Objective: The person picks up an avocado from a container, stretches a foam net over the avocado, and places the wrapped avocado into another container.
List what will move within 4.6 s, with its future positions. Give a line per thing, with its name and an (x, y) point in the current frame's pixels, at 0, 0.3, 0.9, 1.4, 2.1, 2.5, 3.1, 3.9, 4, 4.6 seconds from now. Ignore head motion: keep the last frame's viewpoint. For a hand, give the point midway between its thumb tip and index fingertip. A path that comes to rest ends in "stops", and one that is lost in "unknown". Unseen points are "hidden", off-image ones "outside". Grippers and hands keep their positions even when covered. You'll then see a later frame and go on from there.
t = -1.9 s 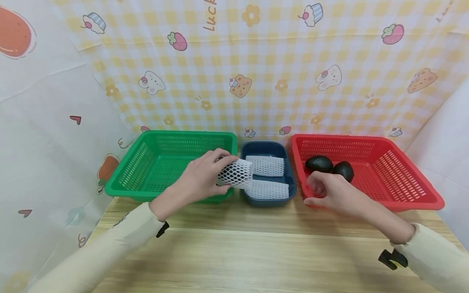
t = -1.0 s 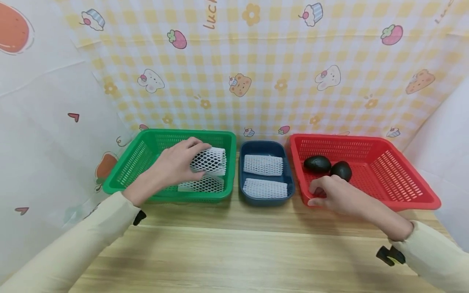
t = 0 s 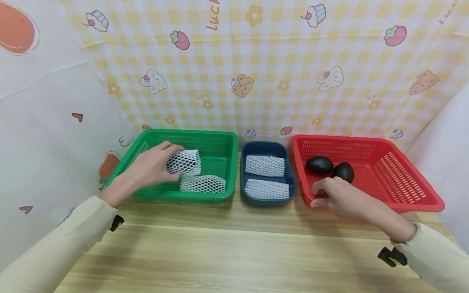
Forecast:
avocado wrapped in white foam net: (182, 163) (176, 164) (166, 178) stops
left hand: (179, 163) (174, 164) (164, 169) (180, 171) (236, 178) (258, 197) (258, 203) stops
right hand: (308, 205) (308, 205) (308, 206) (308, 205) (309, 205) (309, 205) (309, 205) (328, 188) (333, 184) (349, 165)

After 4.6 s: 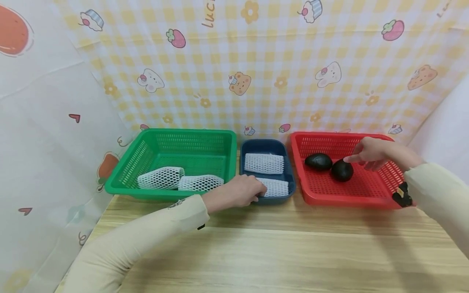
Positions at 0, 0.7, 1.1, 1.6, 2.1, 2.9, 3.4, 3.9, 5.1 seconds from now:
dark avocado: (342, 170) (342, 171) (342, 170) (348, 166) (352, 156) (330, 171) (314, 185) (301, 203) (284, 226)
right hand: (348, 162) (342, 164) (338, 167) (345, 163) (350, 157) (328, 176) (311, 190) (296, 208) (282, 229)

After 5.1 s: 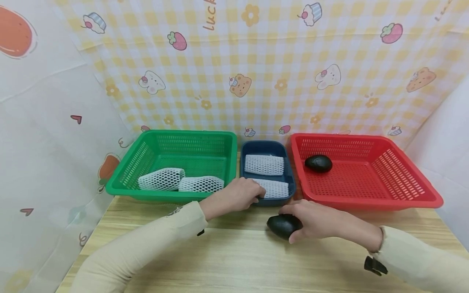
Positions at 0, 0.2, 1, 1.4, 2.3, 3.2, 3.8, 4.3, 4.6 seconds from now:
white foam net sleeve: (270, 189) (270, 189) (270, 189) (273, 190) (273, 190) (271, 181) (267, 183) (263, 182) (263, 180)
left hand: (257, 202) (257, 202) (264, 192) (268, 189) (265, 184) (262, 180) (257, 182) (252, 182) (254, 180)
right hand: (282, 230) (281, 232) (281, 232) (281, 233) (280, 233) (280, 232) (280, 230) (278, 222) (282, 201)

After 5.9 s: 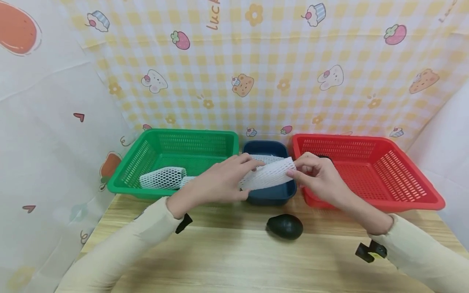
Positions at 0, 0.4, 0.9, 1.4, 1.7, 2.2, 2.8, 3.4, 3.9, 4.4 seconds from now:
white foam net sleeve: (267, 175) (268, 163) (264, 161) (259, 161) (256, 169) (260, 172) (259, 168) (260, 178) stops
left hand: (256, 179) (241, 159) (241, 160) (231, 152) (230, 148) (236, 157) (235, 160) (239, 170) stops
right hand: (286, 173) (290, 165) (288, 164) (283, 177) (282, 194) (287, 190) (282, 213) (281, 225) stops

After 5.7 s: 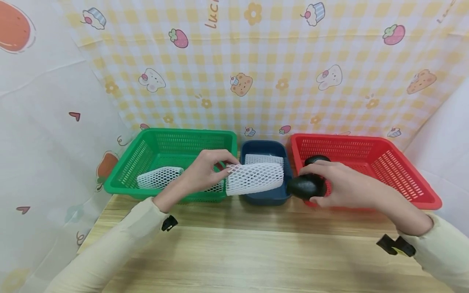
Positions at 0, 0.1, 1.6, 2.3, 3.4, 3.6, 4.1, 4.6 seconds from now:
dark avocado: (306, 186) (308, 184) (296, 182) (291, 185) (285, 188) (284, 188) (281, 187) (278, 187)
white foam net sleeve: (254, 178) (255, 178) (264, 183) (267, 181) (264, 183) stops
left hand: (234, 169) (234, 169) (240, 170) (272, 187) stops
right hand: (303, 192) (304, 189) (287, 185) (282, 184) (287, 190) (286, 190) stops

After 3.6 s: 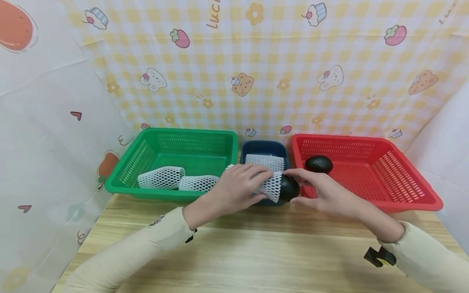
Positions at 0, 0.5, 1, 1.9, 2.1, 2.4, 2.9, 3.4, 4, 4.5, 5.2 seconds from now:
dark avocado: (285, 188) (282, 187) (279, 187) (274, 187) (273, 188) (271, 186) (267, 187) (265, 188) stops
right hand: (287, 190) (285, 187) (284, 188) (281, 189) (282, 190) (283, 190) (279, 190) (278, 190) (277, 189) (280, 179) (266, 184)

